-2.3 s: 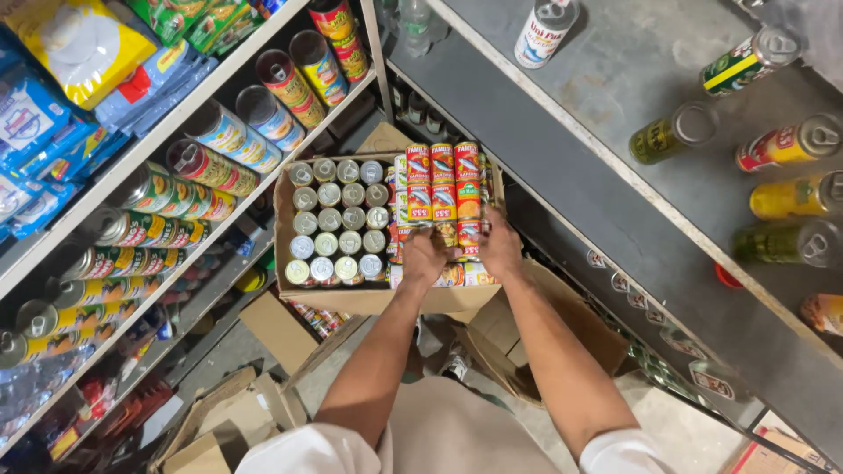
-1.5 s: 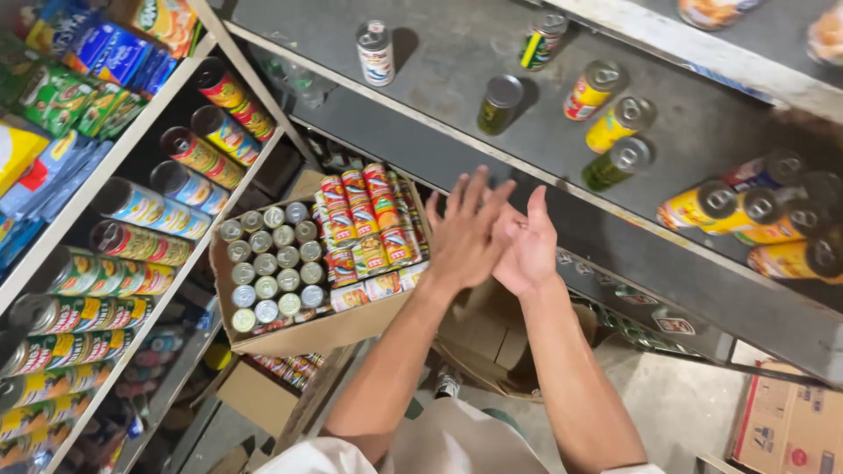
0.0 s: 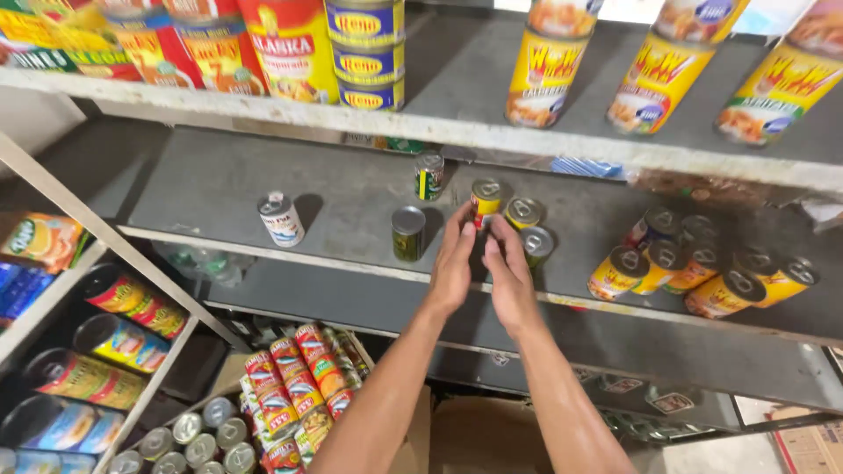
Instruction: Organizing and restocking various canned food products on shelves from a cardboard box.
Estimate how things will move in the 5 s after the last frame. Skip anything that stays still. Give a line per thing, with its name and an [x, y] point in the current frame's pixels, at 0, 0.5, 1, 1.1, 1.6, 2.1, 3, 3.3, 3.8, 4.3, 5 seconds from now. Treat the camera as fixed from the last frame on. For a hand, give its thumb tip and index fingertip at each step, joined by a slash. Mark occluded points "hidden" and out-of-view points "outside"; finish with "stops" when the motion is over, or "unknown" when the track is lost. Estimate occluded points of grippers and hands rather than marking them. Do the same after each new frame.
red and yellow 555 can: [485, 205] [490, 198] [485, 207] [485, 210] [443, 275] [273, 354] [252, 451] [267, 450] [276, 438] [288, 431] [278, 430]
left hand: [468, 220]/[471, 197] [492, 212]/[463, 169] [505, 210]/[475, 189] [497, 210]/[474, 195] [441, 266]/[444, 250] [220, 345]/[268, 355] outside/[252, 438] outside/[268, 448] [273, 467]/[278, 443] [273, 440]/[274, 430] [285, 433]/[281, 428]
right hand: [493, 243]/[497, 218] [515, 223]/[505, 200] [513, 223]/[498, 200] [497, 230]/[508, 203] [465, 283]/[456, 231] [270, 368]/[267, 343] [252, 450]/[258, 428] [275, 449]/[287, 436] [277, 451]/[296, 432] [293, 453]/[294, 452] [309, 416]/[324, 383]

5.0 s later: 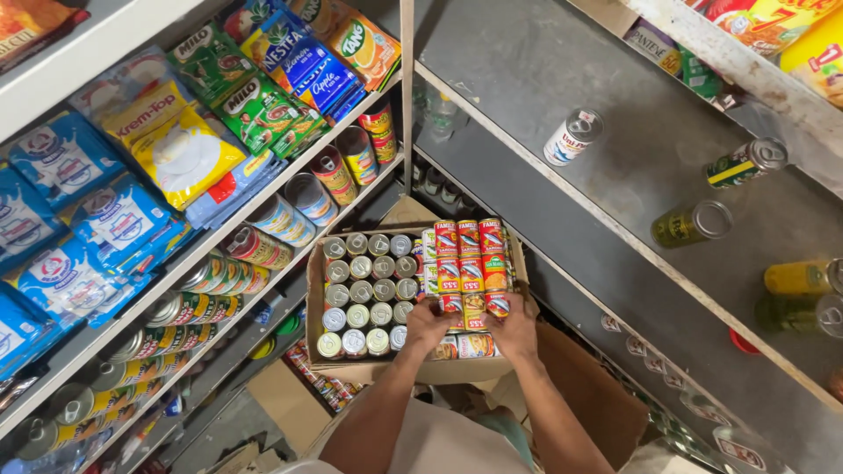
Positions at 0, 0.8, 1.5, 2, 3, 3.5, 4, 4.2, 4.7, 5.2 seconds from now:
left hand: [460, 317]/[448, 307] [461, 313]/[439, 304] [442, 280]/[422, 273] [453, 245]/[439, 229] [460, 241]/[456, 216] [461, 240]/[457, 218] [478, 239]/[462, 208] [488, 255]/[474, 225] [639, 349]/[641, 308] [659, 344]/[665, 316]
right hand: [484, 315]/[505, 295] [482, 314]/[508, 298] [488, 328]/[522, 279] [480, 341]/[520, 287] [481, 330]/[514, 282] [479, 332]/[513, 284] [494, 338]/[509, 293] [519, 321]/[537, 297] [617, 322]/[573, 305] [793, 413]/[707, 383]

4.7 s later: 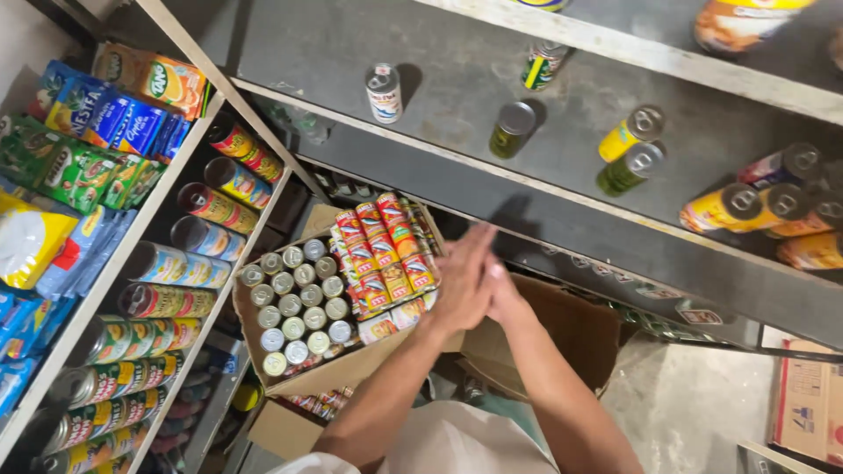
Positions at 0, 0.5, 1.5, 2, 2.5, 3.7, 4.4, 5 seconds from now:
yellow Wow Ulam can: [718, 208] [718, 208] [718, 208] [692, 226] [597, 279] [419, 308] [382, 318] [370, 301]
yellow Wow Ulam can: [768, 208] [768, 208] [768, 208] [744, 228] [711, 264] [413, 282] [357, 285] [388, 221]
left hand: [491, 264]/[483, 227] [513, 253]/[510, 226] [684, 284]/[697, 239] [706, 250]/[706, 207] [624, 295]/[592, 257] [435, 328]/[407, 297] [387, 332]/[367, 309] [377, 308]/[358, 296]
right hand: [483, 247]/[449, 247] [609, 269]/[542, 271] [747, 287]/[791, 255] [712, 243]/[779, 209] [673, 267]/[730, 246] [408, 305]/[417, 259] [369, 295]/[366, 283] [390, 239]/[392, 233]

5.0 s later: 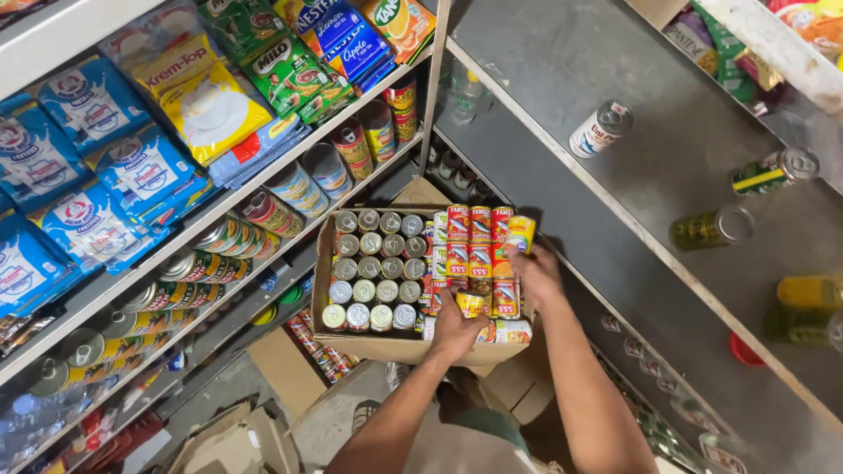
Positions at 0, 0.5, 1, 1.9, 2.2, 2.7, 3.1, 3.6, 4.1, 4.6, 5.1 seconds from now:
yellow Wow Ulam can: [470, 304] [463, 302] [468, 306] [497, 290] [505, 269] [503, 263] [500, 259] stops
yellow Wow Ulam can: [519, 236] [505, 222] stops
left hand: [485, 319]/[463, 295] [481, 311]/[453, 292] [484, 314]/[457, 290] [486, 279]/[482, 275] [494, 281]/[499, 270] [498, 277]/[505, 266] [496, 271]/[500, 260] [496, 273]/[492, 261] [487, 288]/[485, 284] [490, 297]/[489, 301] [501, 294]/[498, 293]
right hand: [508, 253]/[510, 247] [495, 234]/[518, 219] [494, 233]/[515, 229] [504, 302]/[500, 283] [502, 290]/[504, 277] [500, 282]/[503, 268] [500, 275]/[508, 263] [501, 274]/[507, 264] [488, 280]/[510, 264] [493, 277]/[515, 262] [512, 279]/[523, 246]

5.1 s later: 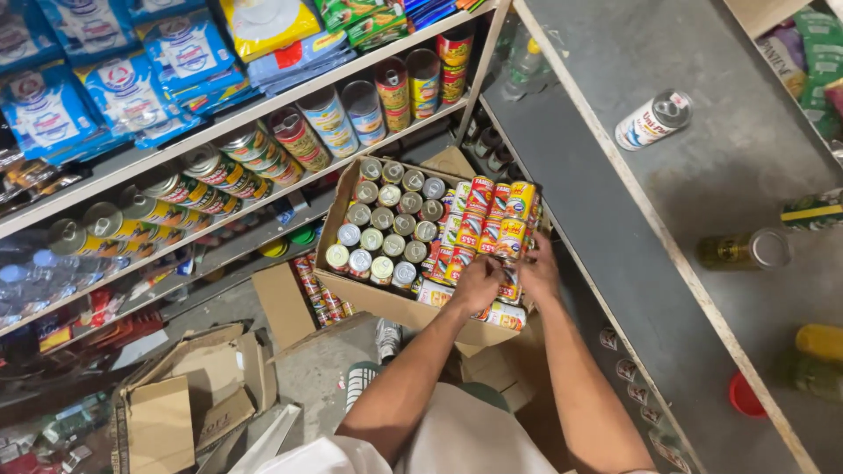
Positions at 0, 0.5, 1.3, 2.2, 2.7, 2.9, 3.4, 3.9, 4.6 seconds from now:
left hand: [501, 272]/[498, 271] [513, 255]/[491, 237] [522, 256]/[511, 258] [522, 259]/[504, 257] [521, 261]/[503, 251] [521, 260]/[503, 254] [519, 259]/[502, 253] [471, 283]/[463, 274] [492, 278]/[478, 291]
right hand: [516, 262]/[535, 233] [521, 215]/[535, 208] [518, 219]/[523, 227] [514, 221]/[521, 226] [516, 219]/[525, 225] [516, 218]/[526, 227] [514, 214]/[529, 226] [516, 269]/[515, 276] [518, 278]/[510, 280]

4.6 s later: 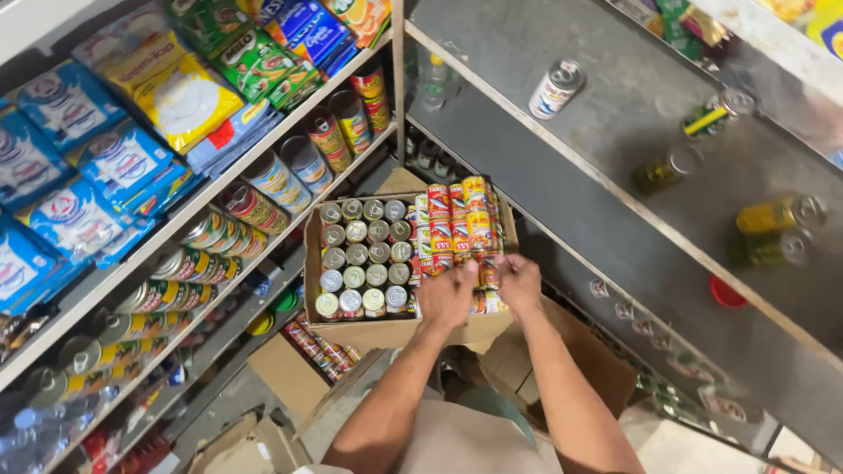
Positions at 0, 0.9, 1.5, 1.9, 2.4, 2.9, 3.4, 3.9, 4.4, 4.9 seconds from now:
yellow Wow Ulam can: hidden outside outside outside outside outside [771, 377] [587, 303] [503, 272] [498, 263]
left hand: [474, 266]/[466, 283] [621, 294]/[616, 277] [760, 371]/[753, 359] outside outside outside [737, 347]/[730, 335] [548, 283]/[561, 289] [472, 271]/[473, 266] [477, 248]/[475, 245]
right hand: [498, 260]/[493, 265] [677, 313]/[623, 288] [820, 402]/[801, 383] outside outside outside [750, 343]/[725, 360] [560, 316]/[560, 303] [488, 294]/[500, 288] [483, 283]/[505, 265]

